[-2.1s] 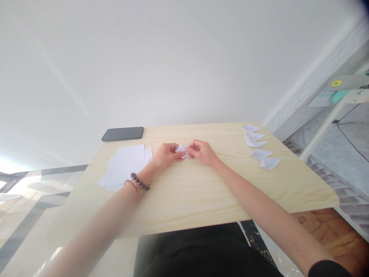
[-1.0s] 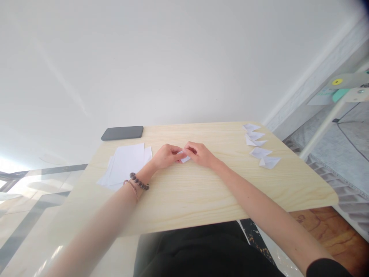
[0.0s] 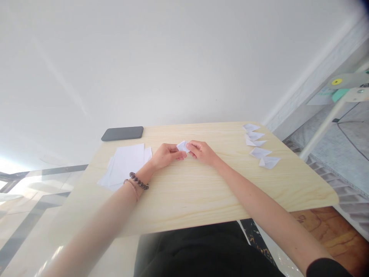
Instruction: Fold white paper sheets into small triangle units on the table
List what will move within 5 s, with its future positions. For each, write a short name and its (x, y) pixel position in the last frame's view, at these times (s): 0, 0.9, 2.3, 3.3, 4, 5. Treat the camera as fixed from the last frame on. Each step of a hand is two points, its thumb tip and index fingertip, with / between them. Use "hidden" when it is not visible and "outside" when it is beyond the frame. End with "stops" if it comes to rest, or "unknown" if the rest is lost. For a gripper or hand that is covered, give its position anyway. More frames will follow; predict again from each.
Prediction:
left hand: (186, 154)/(185, 156) (183, 149)/(185, 148) (181, 146)/(182, 146) stops
right hand: (188, 146)/(192, 154) (187, 153)/(193, 157) (184, 157)/(191, 162) (184, 158)/(191, 162) (187, 148)/(186, 151) (189, 143)/(188, 144)

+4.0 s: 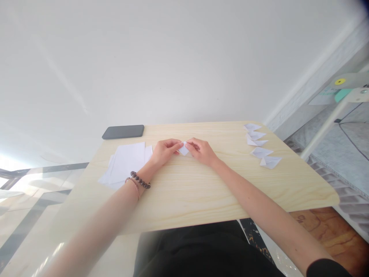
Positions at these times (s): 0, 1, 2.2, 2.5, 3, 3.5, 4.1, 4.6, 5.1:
right hand: (187, 147)/(187, 150) (189, 142)/(189, 143) (195, 139)/(192, 139) (193, 147)/(186, 145) (189, 151)/(187, 146) (189, 149)/(187, 149) (188, 147)/(189, 144) (188, 150)/(185, 151) (187, 151)/(185, 150)

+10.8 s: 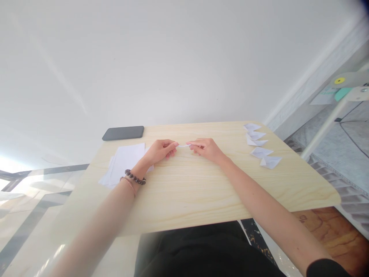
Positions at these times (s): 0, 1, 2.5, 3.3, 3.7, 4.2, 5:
left hand: (178, 145)/(177, 150) (182, 149)/(184, 152) (182, 151)/(182, 150) (180, 148)/(181, 150) (178, 150)/(181, 147) (177, 151)/(180, 149) (183, 155)/(184, 153)
right hand: (192, 147)/(186, 145) (188, 150)/(188, 153) (191, 149)/(190, 150) (192, 147)/(188, 148) (194, 146)/(189, 145) (193, 151)/(190, 150) (190, 154)/(186, 152)

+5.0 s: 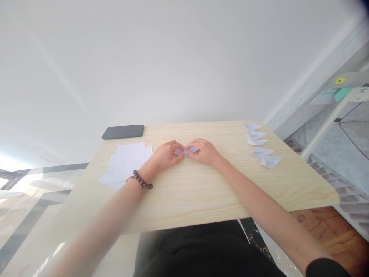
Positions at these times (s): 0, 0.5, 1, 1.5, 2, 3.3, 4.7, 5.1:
left hand: (183, 154)/(185, 152) (183, 153)/(184, 154) (185, 157)/(186, 152) (186, 155)/(186, 149) (186, 155)/(185, 150) (175, 146)/(179, 148) (181, 153)/(184, 144) (180, 151)/(181, 146)

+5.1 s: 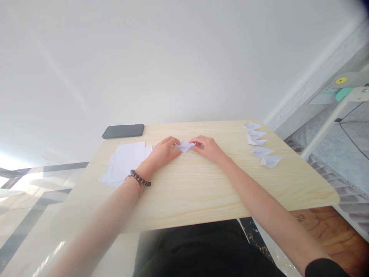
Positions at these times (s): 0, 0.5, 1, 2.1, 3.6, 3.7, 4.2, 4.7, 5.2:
folded white paper boat: (185, 146) (186, 144) (186, 144) (230, 123) (232, 126) stops
white paper sheet: (128, 161) (128, 161) (128, 161) (128, 161) (128, 161) (133, 160) (134, 161) (135, 159) (140, 154)
left hand: (180, 151)/(181, 146) (177, 147)/(180, 146) (178, 145)/(180, 143) (186, 151)/(186, 143) (153, 153)/(148, 145) (152, 152)/(148, 143) (153, 157)/(148, 143) (151, 153)/(148, 141) (153, 144)/(150, 140)
right hand: (194, 147)/(190, 145) (196, 141)/(193, 143) (197, 140)/(195, 141) (238, 127)/(238, 127) (191, 143)/(187, 140) stops

